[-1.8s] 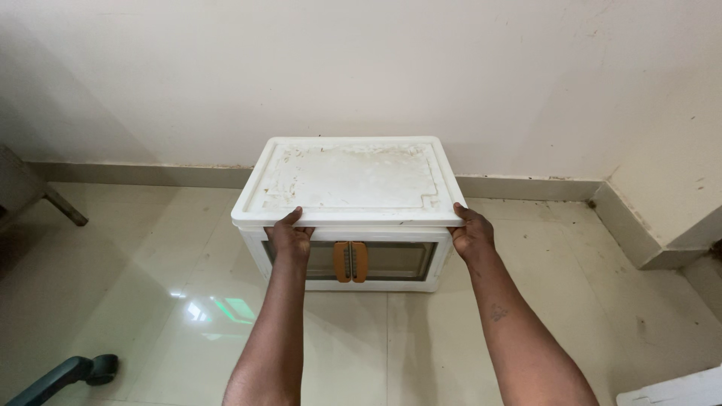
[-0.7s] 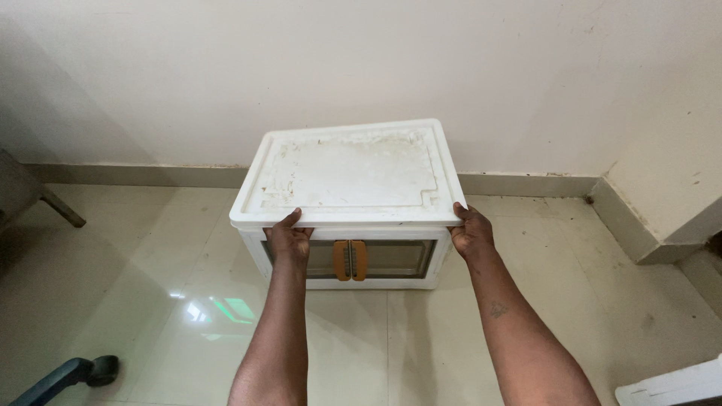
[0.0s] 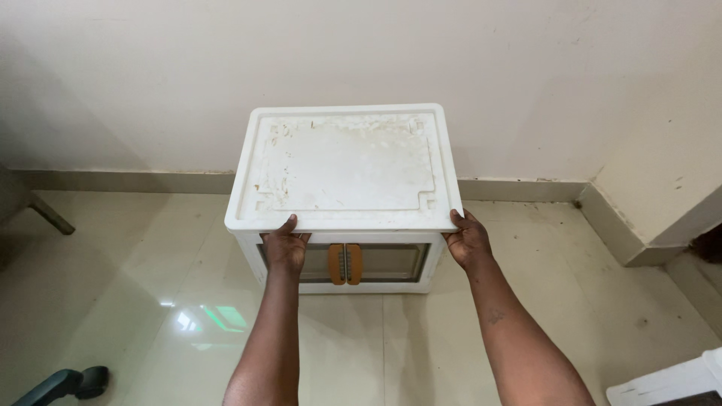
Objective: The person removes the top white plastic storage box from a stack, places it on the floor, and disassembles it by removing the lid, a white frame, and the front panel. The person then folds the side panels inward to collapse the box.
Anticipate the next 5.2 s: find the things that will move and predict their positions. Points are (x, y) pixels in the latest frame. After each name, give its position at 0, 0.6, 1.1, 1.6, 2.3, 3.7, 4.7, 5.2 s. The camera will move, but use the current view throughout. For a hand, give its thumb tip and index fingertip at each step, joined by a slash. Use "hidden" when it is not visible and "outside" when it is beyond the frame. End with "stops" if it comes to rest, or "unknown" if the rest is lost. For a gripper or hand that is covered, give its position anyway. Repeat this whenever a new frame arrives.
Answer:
white plastic box lid: (345, 165) (393, 153) (455, 167) (521, 175) (614, 198) (609, 272) (599, 261) (610, 268)
left hand: (295, 218)/(271, 209) (332, 199)/(317, 182) (378, 201)/(354, 190) (476, 216)/(441, 199) (558, 239)/(516, 213) (557, 305)/(539, 280) (565, 314)/(540, 308) (554, 296)/(537, 293)
right hand: (454, 210)/(449, 205) (504, 218)/(496, 208) (558, 238)/(545, 228) (606, 268)/(593, 256) (677, 306)/(673, 299) (622, 354)/(623, 350) (620, 336)/(601, 344) (609, 328)/(599, 334)

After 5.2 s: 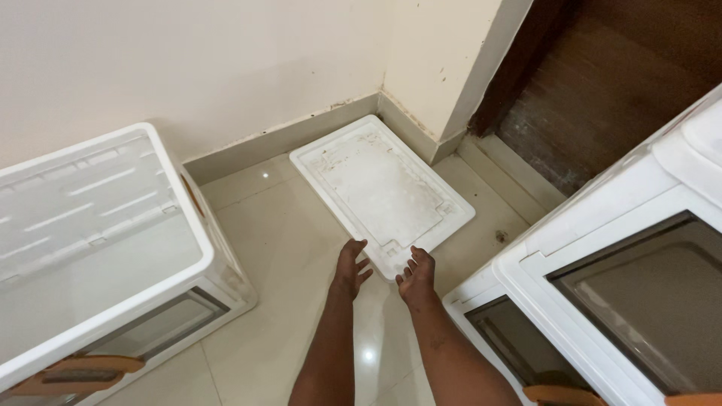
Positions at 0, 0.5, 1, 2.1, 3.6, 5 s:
white rectangular rim frame: (70, 239) (70, 239) (70, 239) (70, 239) (67, 225) (56, 225)
left hand: (361, 242)/(353, 240) (316, 203)/(310, 191) (187, 184)/(201, 169) outside outside (16, 355)/(19, 337)
right hand: (415, 248)/(413, 252) (406, 201)/(399, 193) (384, 160)/(371, 153) (233, 187)/(238, 167) (216, 226)/(226, 206) (201, 255)/(207, 234)

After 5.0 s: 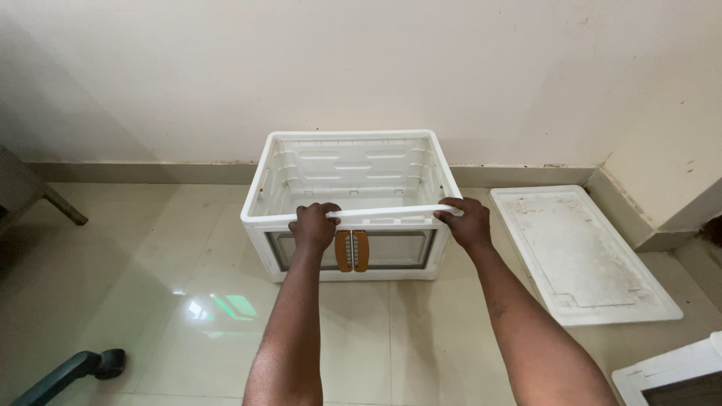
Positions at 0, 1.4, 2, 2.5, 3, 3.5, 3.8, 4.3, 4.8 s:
white rectangular rim frame: (352, 173) (351, 170) (378, 166) (371, 163) (376, 162) stops
white storage box with orange handles: (352, 209) (350, 206) (374, 205) stops
left hand: (334, 219)/(337, 212) (285, 212)/(282, 219) (308, 205)/(311, 214) (300, 202)/(304, 213) (302, 197)/(308, 212) (299, 199)/(301, 211) (301, 198)/(304, 211) (305, 192)/(316, 209) (308, 196)/(317, 207)
right hand: (436, 213)/(443, 204) (442, 196)/(442, 198) (476, 192)/(476, 198) (396, 197)/(397, 200) (388, 198)/(385, 203) (395, 196)/(388, 202) (393, 194)/(389, 201) stops

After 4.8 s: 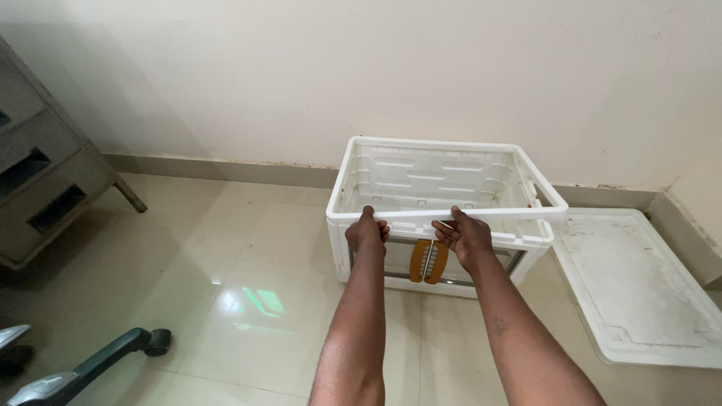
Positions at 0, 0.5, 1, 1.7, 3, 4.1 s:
left hand: (371, 208)/(378, 220) (370, 199)/(378, 218) (370, 199)/(368, 209) (339, 210)/(336, 204) (328, 212)/(324, 202) (333, 196)/(335, 201)
right hand: (455, 208)/(451, 216) (459, 205)/(450, 222) (488, 208)/(478, 220) (557, 221)/(547, 224) (543, 227)/(543, 225) (545, 223)/(539, 218)

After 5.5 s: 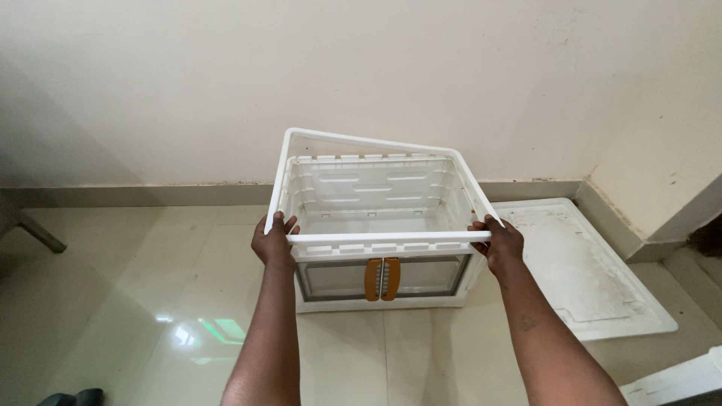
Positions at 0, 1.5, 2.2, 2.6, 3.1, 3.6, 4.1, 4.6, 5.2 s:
white rectangular rim frame: (378, 188) (423, 176) (507, 172) (567, 168) (595, 190) (580, 236) (579, 254) (573, 267) (566, 262)
left hand: (278, 215)/(274, 212) (314, 202)/(313, 206) (445, 209)/(432, 199) (524, 223)/(497, 203) (581, 254)/(547, 223) (561, 268)/(541, 240) (555, 279)/(531, 257) (547, 294)/(520, 277) (534, 292)/(530, 293)
right hand: (490, 217)/(486, 218) (549, 225)/(542, 229) (606, 269)/(593, 267) (641, 288)/(634, 286) (662, 305)/(655, 301) (637, 324)/(632, 319) (625, 340)/(622, 333) (605, 345)/(603, 339) (582, 334)/(588, 333)

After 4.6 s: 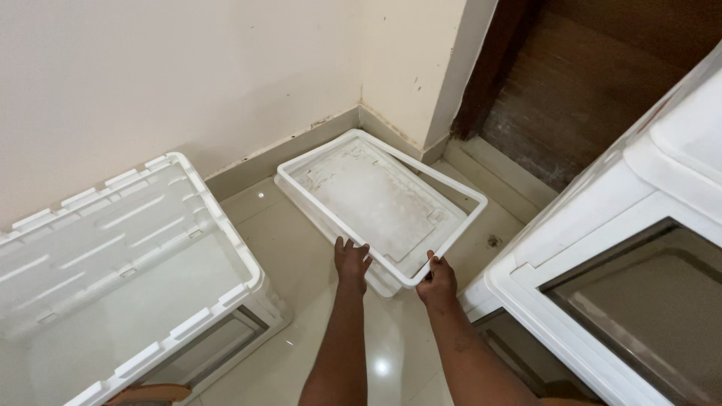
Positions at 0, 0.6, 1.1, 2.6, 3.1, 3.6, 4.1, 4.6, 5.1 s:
left hand: (366, 249)/(339, 238) (356, 249)/(356, 249) (355, 252)/(353, 256) (370, 274)/(365, 280) (341, 227)/(350, 232) (290, 187)/(310, 182) (159, 189)/(201, 164) outside outside
right hand: (436, 259)/(433, 251) (414, 261)/(419, 256) (409, 267)/(411, 266) (410, 270)/(408, 272) (416, 230)/(413, 235) (435, 193)/(429, 188) (421, 158)/(409, 142) (321, 163)/(316, 140) (243, 185)/(245, 163)

